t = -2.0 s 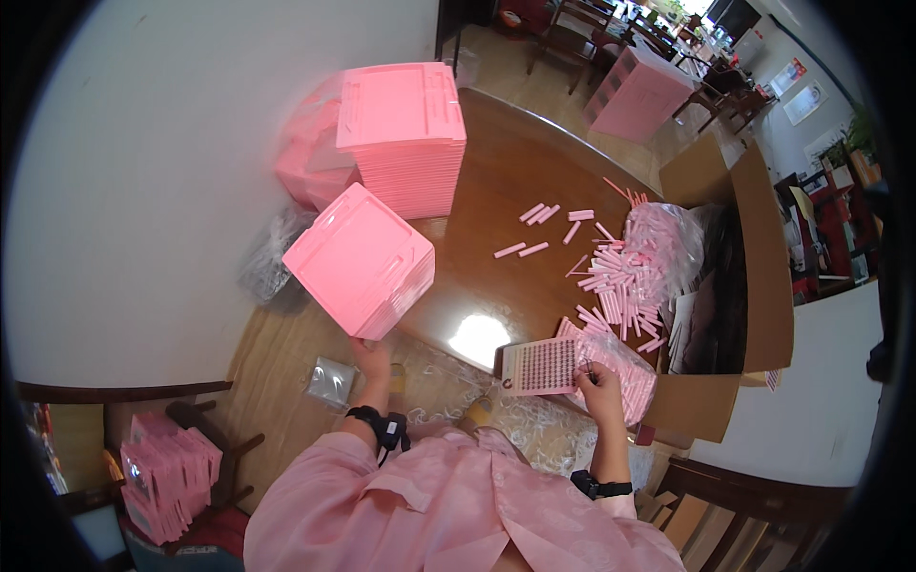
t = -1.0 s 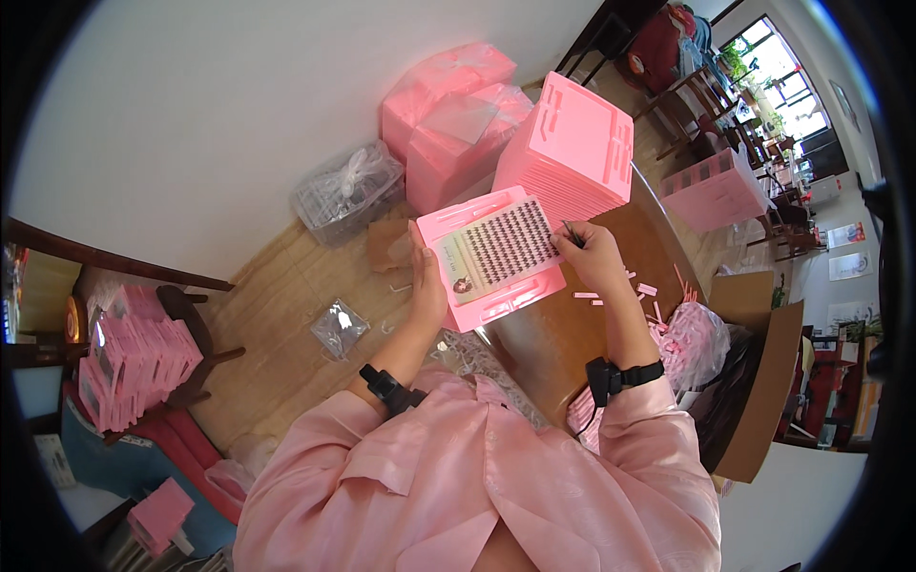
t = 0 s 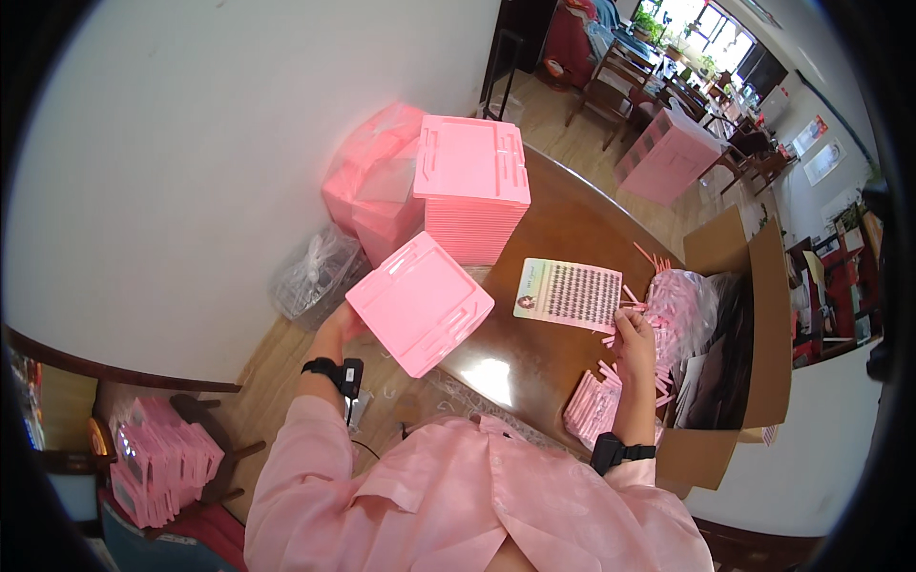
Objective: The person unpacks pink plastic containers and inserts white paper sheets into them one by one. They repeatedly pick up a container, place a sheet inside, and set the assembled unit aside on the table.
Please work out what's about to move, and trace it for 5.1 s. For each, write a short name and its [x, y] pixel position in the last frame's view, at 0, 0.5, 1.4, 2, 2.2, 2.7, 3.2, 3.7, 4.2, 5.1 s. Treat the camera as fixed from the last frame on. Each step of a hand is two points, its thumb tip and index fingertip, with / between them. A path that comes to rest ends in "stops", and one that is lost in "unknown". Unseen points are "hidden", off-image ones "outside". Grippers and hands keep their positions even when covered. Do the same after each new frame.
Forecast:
short stack of pink trays: [419, 305] [513, 330] [523, 345] [522, 343] [507, 349] stops
eyelash card: [568, 295] [597, 303] [528, 335] [526, 330] [525, 321] [523, 318] [529, 309] [543, 306] [586, 298] [558, 252]
pink plastic tray: [419, 303] [515, 324] [526, 337] [525, 333] [524, 323] [524, 321] [532, 313] [547, 312] [580, 297] [560, 254]
metal tweezers: hidden hidden [573, 362] [576, 362] [577, 364] [584, 353] [542, 377] [572, 369] [598, 348] [649, 367]
left hand: [371, 287]/[387, 291] [468, 387]/[469, 395] [491, 320]/[494, 288] [490, 313]/[491, 284] [488, 308]/[490, 282] [492, 314]/[494, 283] [501, 299]/[501, 300] [502, 327]/[518, 319] [531, 300]/[544, 301] [460, 300]/[460, 310]
right hand: [617, 312]/[614, 314] [636, 336]/[634, 339] [571, 360]/[576, 362] [569, 359]/[578, 354] [571, 358]/[583, 346] [570, 348]/[574, 347] [537, 383]/[545, 369] [562, 370]/[570, 363] [592, 342]/[599, 333] [647, 369]/[642, 375]

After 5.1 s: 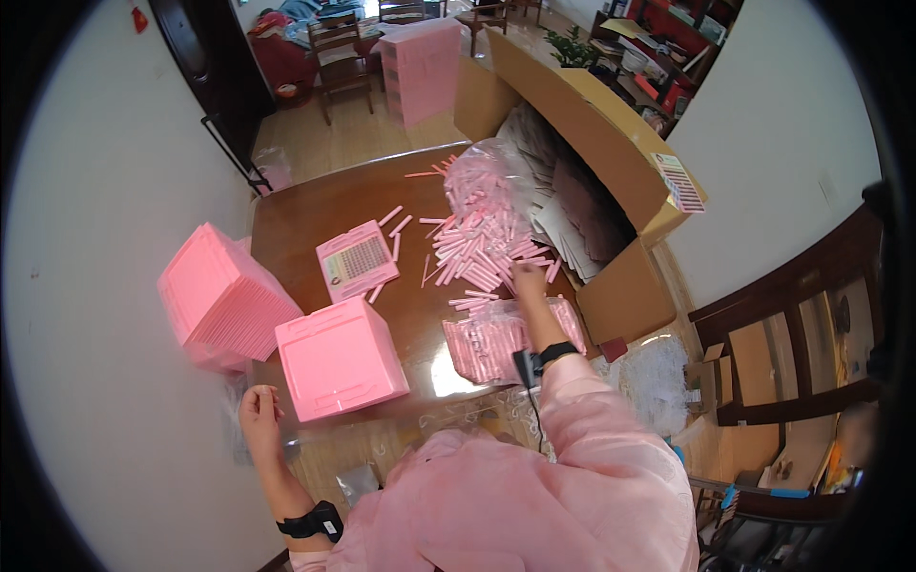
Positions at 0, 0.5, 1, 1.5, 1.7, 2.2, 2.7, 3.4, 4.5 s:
metal tweezers: [500, 263] [536, 244] hidden hidden hidden hidden hidden hidden hidden
left hand: [263, 386]/[272, 392] [315, 379]/[322, 385] [460, 356]/[458, 356] [446, 355]/[445, 354] stops
right hand: [510, 262]/[513, 268] [545, 242]/[541, 243] [538, 255]/[540, 258] [603, 220]/[621, 211] [611, 227]/[634, 215] [607, 241]/[634, 215] [596, 238]/[623, 217] [598, 188]/[622, 177] [616, 197]/[627, 193]

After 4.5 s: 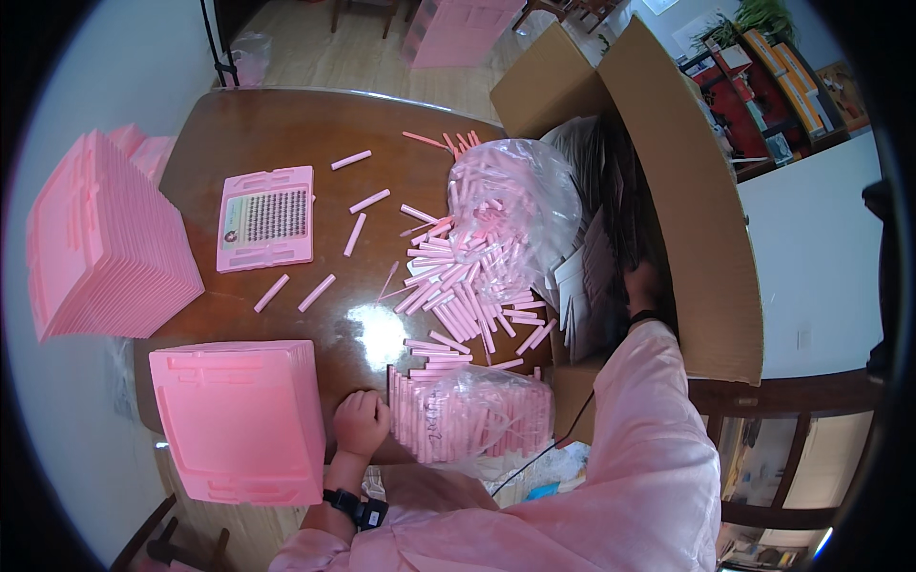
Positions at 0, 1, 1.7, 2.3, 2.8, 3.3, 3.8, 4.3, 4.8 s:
bunch of white-backed cards: hidden [583, 247] [482, 316] stops
eyelash card: hidden hidden hidden [388, 241] [377, 316] [335, 358] [338, 337] [345, 483] [368, 535]
eyelash card: hidden hidden [503, 342] [488, 342] [420, 361] [436, 345] [465, 367] hidden hidden
metal tweezers: hidden hidden [504, 396] [492, 395] [491, 349] [465, 365] [430, 385] [464, 437] [419, 425]
left hand: [379, 402]/[378, 401] [389, 411]/[389, 401] [460, 387]/[457, 364] [413, 276]/[350, 229] [390, 365]/[368, 292] [403, 417]/[309, 300] [393, 370]/[251, 301] [239, 545]/[357, 407] [296, 569]/[363, 423]
right hand: [627, 266]/[640, 267] [608, 281]/[607, 282] [499, 405]/[513, 379] [493, 400]/[494, 371] [476, 362]/[478, 362] [463, 345]/[456, 349] [410, 404]/[421, 369] [413, 461]/[406, 453] [440, 437]/[432, 420]

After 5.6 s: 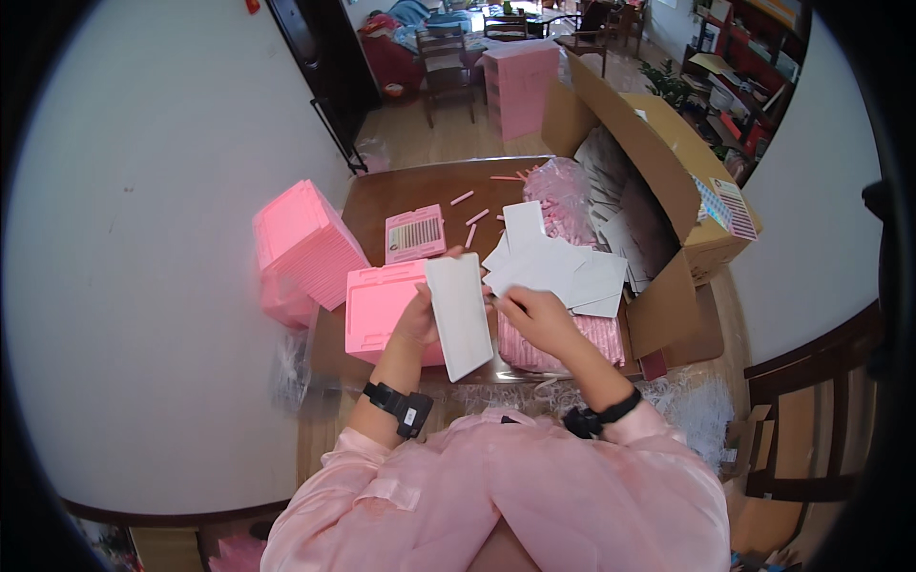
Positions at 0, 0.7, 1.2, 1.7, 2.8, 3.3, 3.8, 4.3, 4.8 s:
eyelash card: [459, 315] [425, 310] [435, 318] [325, 306] [418, 299] [414, 306] [414, 301] [409, 297] [427, 220]
pink plastic tray: [382, 306] [382, 306] [382, 306] [382, 306] [382, 306] [396, 307] [401, 302] [401, 299] [422, 221]
metal tweezers: [494, 299] [478, 279] [464, 264] hidden [453, 276] [434, 294] [447, 293] [476, 279] [503, 267]
left hand: [419, 285]/[466, 250] [354, 278]/[412, 235] [359, 284]/[422, 244] [274, 295]/[290, 274] [351, 313]/[349, 308] [363, 322]/[364, 314] [361, 311]/[360, 301] [358, 310]/[372, 311] [359, 320]/[366, 325]
right hand: [505, 307]/[508, 311] [535, 353]/[543, 353] [467, 265]/[473, 266] [585, 408]/[593, 394] [442, 291]/[451, 294] [440, 302]/[449, 298] [449, 300]/[458, 295] [391, 338]/[395, 316] [406, 272]/[412, 247]

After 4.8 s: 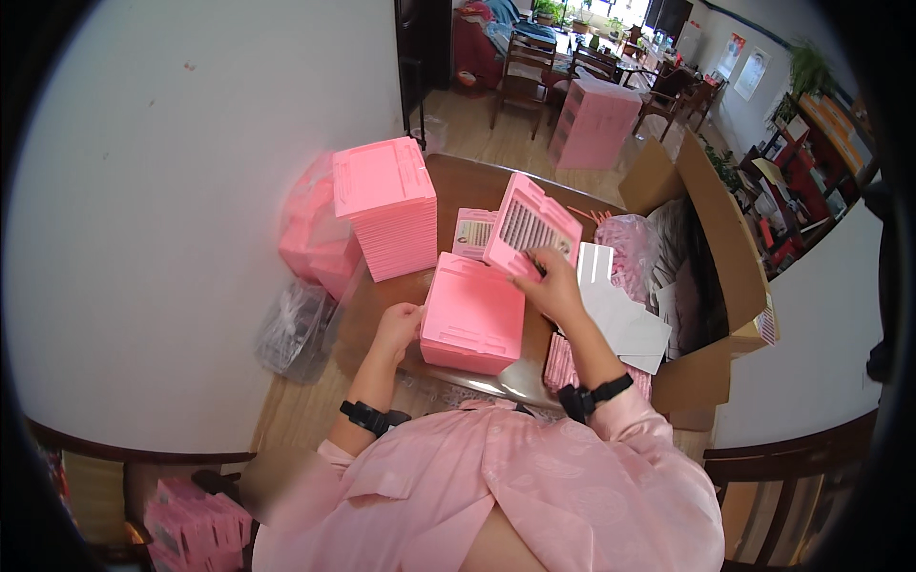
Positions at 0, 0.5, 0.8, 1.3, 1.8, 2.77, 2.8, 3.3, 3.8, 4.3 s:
eyelash card: [534, 233] [499, 234] stops
pink plastic tray: [534, 233] [502, 235] stops
eyelash card: [605, 332] [605, 332] [605, 332] [606, 330] [605, 344] [587, 349] [586, 347] [592, 350] [574, 313] [590, 339]
metal tweezers: [573, 299] [593, 295] [621, 342] [621, 343] [621, 343] [593, 333] [587, 342] [609, 315] [616, 312] [622, 309]
left hand: [425, 306]/[429, 313] [420, 300]/[419, 303] [555, 315]/[551, 311] [585, 310]/[579, 317] [590, 291]/[615, 296] [586, 295]/[608, 296] [585, 294]/[607, 295] [588, 299]/[611, 301] [553, 262]/[584, 255] [571, 281]/[606, 283]
right hand: [514, 279]/[525, 257] [582, 303]/[593, 306] [613, 344]/[616, 351] [611, 360]/[611, 361] [625, 345]/[618, 355] [602, 344]/[602, 351] [595, 353]/[597, 358] [613, 324]/[610, 329] [594, 426]/[604, 425] [628, 317]/[626, 322]

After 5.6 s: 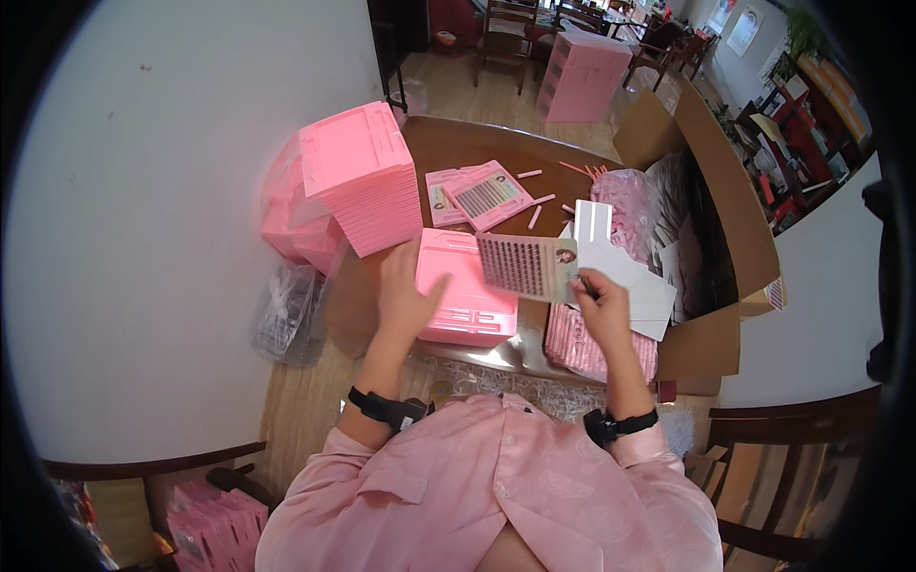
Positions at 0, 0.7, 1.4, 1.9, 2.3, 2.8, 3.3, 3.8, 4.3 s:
short stack of pink trays: [467, 289] [459, 286] [464, 293] [462, 292] [451, 293] [461, 290] [466, 317] stops
eyelash card: [528, 267] [512, 257] [452, 252] [464, 285] [455, 285] [460, 279] [461, 281] [451, 276] [455, 275]
metal tweezers: [585, 285] [559, 237] [438, 211] [442, 243] [445, 266] [520, 263] [514, 270] [500, 260] [486, 250]
left hand: [449, 278]/[416, 233] [422, 260]/[423, 252] [408, 276]/[404, 266] [402, 273]/[403, 264] [400, 274]/[401, 266] [411, 255]/[409, 258] [413, 253]/[406, 244] [397, 247]/[399, 241] [382, 256]/[399, 257]
right hand: [573, 282]/[577, 278] [558, 242]/[553, 231] [451, 204]/[443, 209] [456, 243]/[448, 245] [459, 258]/[445, 240] [516, 267]/[524, 261] [505, 277]/[512, 274] [472, 256]/[488, 252] [480, 255]/[491, 250]

